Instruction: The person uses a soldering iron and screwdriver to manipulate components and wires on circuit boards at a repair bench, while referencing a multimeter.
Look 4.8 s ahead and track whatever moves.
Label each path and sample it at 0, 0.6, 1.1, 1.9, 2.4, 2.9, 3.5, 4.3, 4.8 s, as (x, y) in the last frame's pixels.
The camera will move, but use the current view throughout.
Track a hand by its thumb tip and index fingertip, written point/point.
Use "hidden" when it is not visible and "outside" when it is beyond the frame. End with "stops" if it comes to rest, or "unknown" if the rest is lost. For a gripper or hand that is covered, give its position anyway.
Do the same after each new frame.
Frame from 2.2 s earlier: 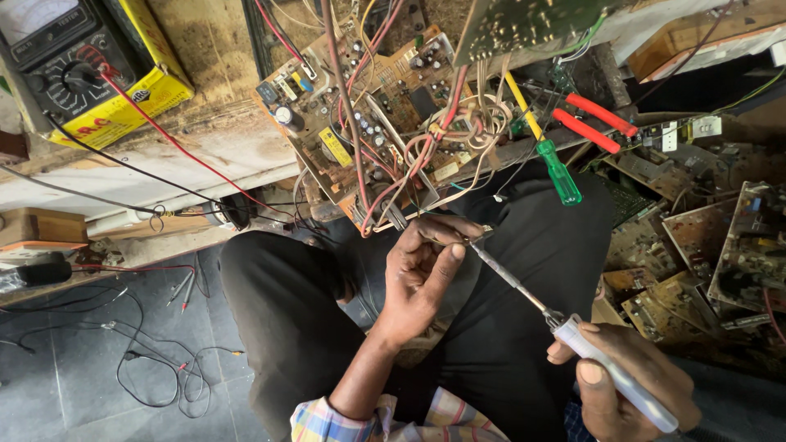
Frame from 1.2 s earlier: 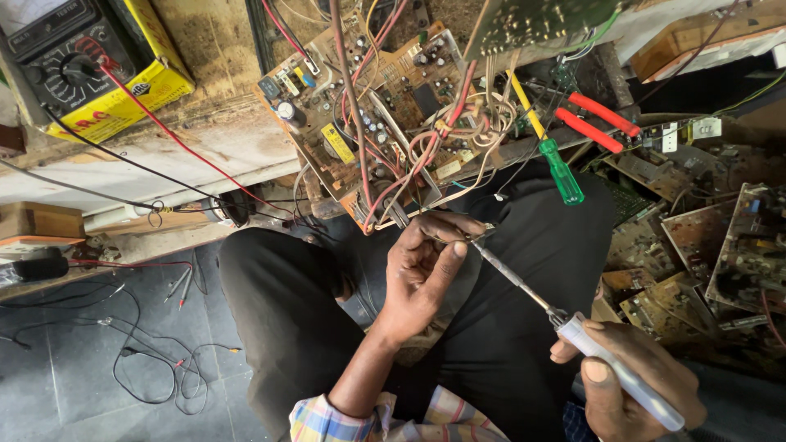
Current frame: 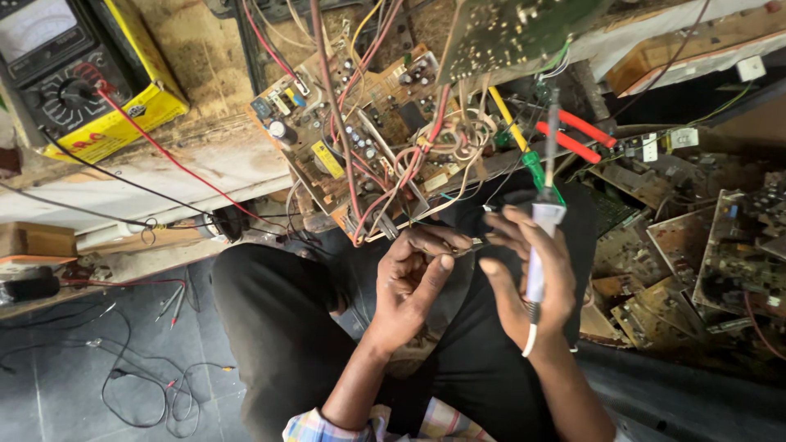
soldering iron with pale handle: (548, 209) (546, 212) (526, 237) (564, 219) (501, 223) (493, 231) (535, 208) (663, 97) (542, 318)
small black transistor: (475, 244) (477, 255) (460, 271) hidden hidden hidden hidden hidden hidden
thin green wire: (448, 196) (448, 196) (448, 196) (448, 196) (422, 229) (429, 238) (451, 225) (454, 213) (455, 205)
thin yellow wire: hidden (435, 258) (417, 246) (407, 234) (409, 236) (403, 241) hidden hidden hidden
left hand: (448, 259)/(446, 258) (448, 262)/(448, 254) (417, 251)/(415, 237) (441, 241)/(437, 232) (437, 244)/(442, 240) (432, 252)/(430, 249) (448, 247)/(452, 233) (453, 237)/(450, 226) (445, 234)/(440, 228)
right hand: (488, 263)/(524, 222) (485, 266)/(532, 225) (468, 284)/(504, 249) (511, 254)/(536, 239) (460, 247)/(486, 244) (450, 255)/(481, 253) (497, 237)/(526, 229) (636, 139)/(647, 106) (561, 351)/(576, 318)

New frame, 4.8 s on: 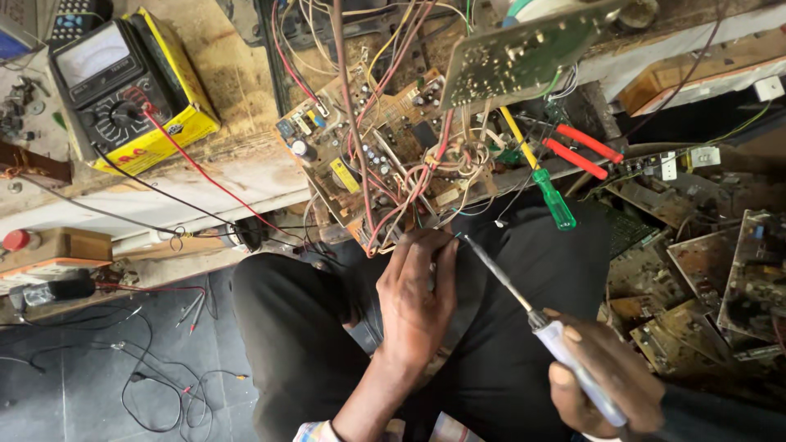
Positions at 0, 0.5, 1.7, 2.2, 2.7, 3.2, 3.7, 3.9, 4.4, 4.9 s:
soldering iron with pale handle: (545, 328) (532, 327) (530, 324) (537, 328) (523, 218) (496, 213) (489, 215) (484, 214) (702, 126) (671, 28)
thin green wire: (459, 215) (467, 215) (470, 213) (471, 214) (477, 214) (462, 215) hidden hidden hidden hidden
left hand: (451, 242)/(445, 237) (449, 246)/(445, 237) (448, 247)/(444, 238) (446, 247)/(445, 240) (445, 267)/(458, 240) (450, 267)/(456, 237) (453, 277)/(457, 250) (448, 274)/(453, 252) (442, 251)/(447, 235) (435, 244)/(434, 234)
right hand: (563, 361)/(578, 328) (546, 356)/(561, 333) (546, 352)/(554, 325) (558, 355)/(567, 326) (478, 260)/(482, 241) (467, 254)/(468, 236) (453, 263)/(464, 245) (448, 264)/(463, 254) (634, 166)/(635, 171) (630, 36)/outside

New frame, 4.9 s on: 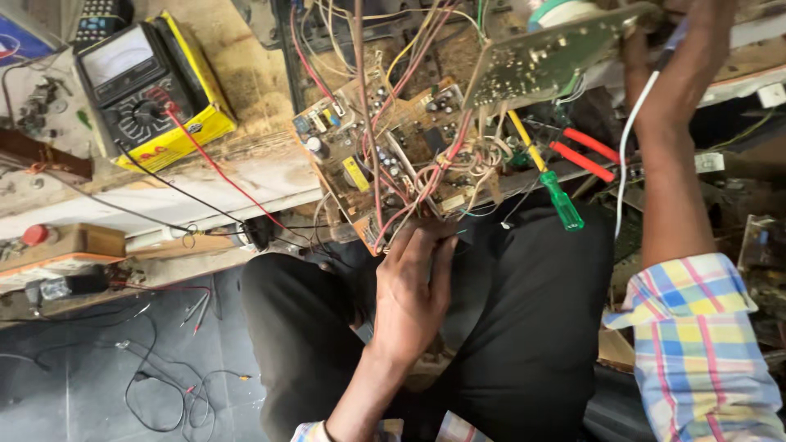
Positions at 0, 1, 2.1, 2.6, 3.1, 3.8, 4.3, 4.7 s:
soldering iron with pale handle: (679, 31) (562, 242) (559, 244) outside outside (705, 77) (707, 75) (678, 232)
small round flux tin: (646, 20) (469, 246) (472, 244) (697, 104) (686, 7) stops
thin green wire: hidden (462, 216) (459, 216) (480, 211) (483, 204) (479, 202) (479, 202) (469, 209)
left hand: (448, 241)/(448, 231) (456, 240)/(450, 235) (457, 236)/(452, 233) (464, 238)/(459, 233) (462, 236)/(456, 233) (463, 232)/(458, 229) (463, 233)/(457, 230) (456, 231)/(452, 229)
right hand: (638, 38)/outside (475, 262)/(507, 251) (473, 262)/(504, 249) (674, 130)/(737, 107) (751, 17)/outside (738, 83)/(719, 84) (745, 81)/(720, 84) (738, 259)/(696, 258)

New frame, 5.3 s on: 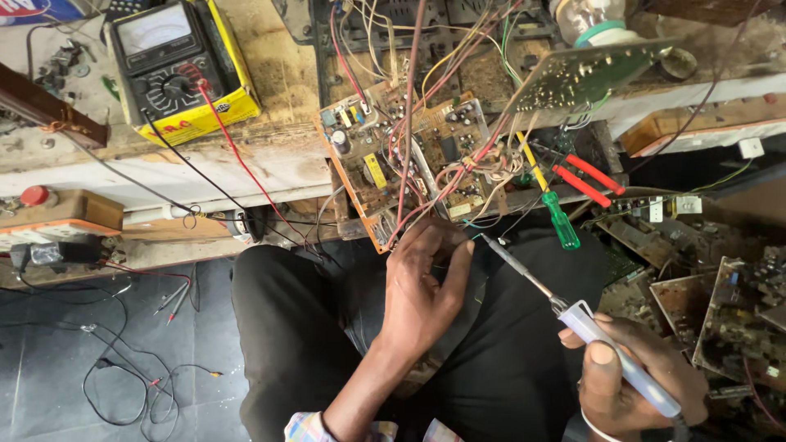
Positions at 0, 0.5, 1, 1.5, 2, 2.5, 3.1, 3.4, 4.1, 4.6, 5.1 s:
soldering iron with pale handle: (572, 316) (575, 315) (578, 317) (582, 318) (584, 314) (581, 316) (579, 315) (577, 314) (610, 315) (521, 272) (460, 257)
thin green wire: (474, 228) (475, 231) (479, 233) (480, 232) (481, 232) (481, 232) (481, 232) (481, 231) (479, 231) (482, 230) (489, 232)
right hand: (605, 339)/(608, 315) (611, 339)/(614, 317) (612, 336)/(606, 317) (618, 339)/(609, 319) (614, 338)/(608, 315) (612, 339)/(604, 317) (614, 336)/(607, 318) (612, 337)/(605, 320) (646, 343)/(642, 320) (462, 297)/(501, 275) (415, 280)/(449, 257)

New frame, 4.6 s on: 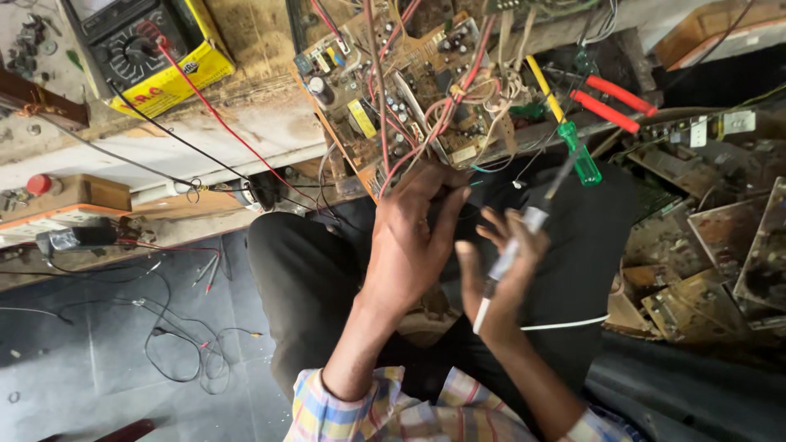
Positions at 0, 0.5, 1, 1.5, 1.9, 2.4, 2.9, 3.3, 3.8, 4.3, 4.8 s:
soldering iron with pale handle: (534, 217) (467, 206) (534, 218) (571, 190) (590, 176) (624, 147) (632, 104) (633, 79) (618, 73) (596, 71) (601, 73)
small black transistor: hidden hidden (472, 234) (484, 218) (486, 208) (511, 184) (528, 164) (536, 152) (531, 142) stops
thin green wire: (480, 173) (490, 174) (491, 171) (485, 178) (484, 178) (501, 168) hidden hidden hidden hidden hidden
left hand: (461, 190)/(458, 180) (465, 192)/(460, 185) (466, 198)/(462, 191) (463, 207)/(461, 194) (463, 210)/(464, 196) (469, 212)/(485, 187) (494, 194)/(506, 175) (496, 185)/(507, 169) (493, 182)/(514, 161) (489, 183)/(512, 162) (496, 186)/(507, 172)
right hand: (470, 248)/(512, 223) (421, 234)/(455, 207) (465, 241)/(512, 224) (495, 224)/(547, 207) (505, 204)/(565, 191) (528, 179)/(593, 155) (537, 159)/(604, 123) (540, 149)/(601, 105) (529, 148)/(593, 96) (531, 149)/(572, 96) (532, 151)/(581, 97)

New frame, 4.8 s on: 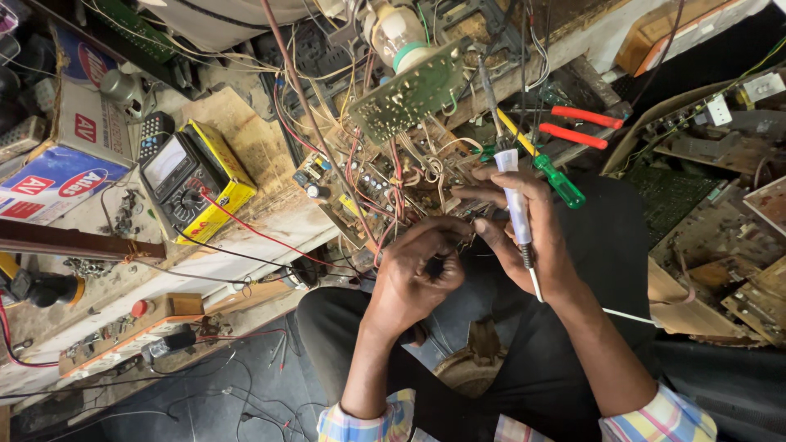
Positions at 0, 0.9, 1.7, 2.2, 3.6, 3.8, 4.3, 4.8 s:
soldering iron with pale handle: (506, 156) (511, 158) (593, 326) (555, 313) (591, 311) (612, 295) (724, 13) hidden
small black transistor: (470, 221) (474, 223) (470, 234) (470, 238) (471, 234) (468, 230) (447, 247) (428, 262)
left hand: (453, 258)/(456, 247) (457, 257)/(457, 247) (450, 261)/(452, 254) (450, 263)/(448, 258) (451, 261)/(450, 257) (449, 263)/(449, 256) (422, 305)/(436, 270) (422, 333)/(420, 324)
right hand: (476, 224)/(494, 178) (477, 225)/(497, 181) (632, 369)/(616, 322) (585, 339)/(575, 304) (632, 340)/(613, 310) (643, 318)/(642, 303) (719, 48)/(729, 13) (671, 17)/outside

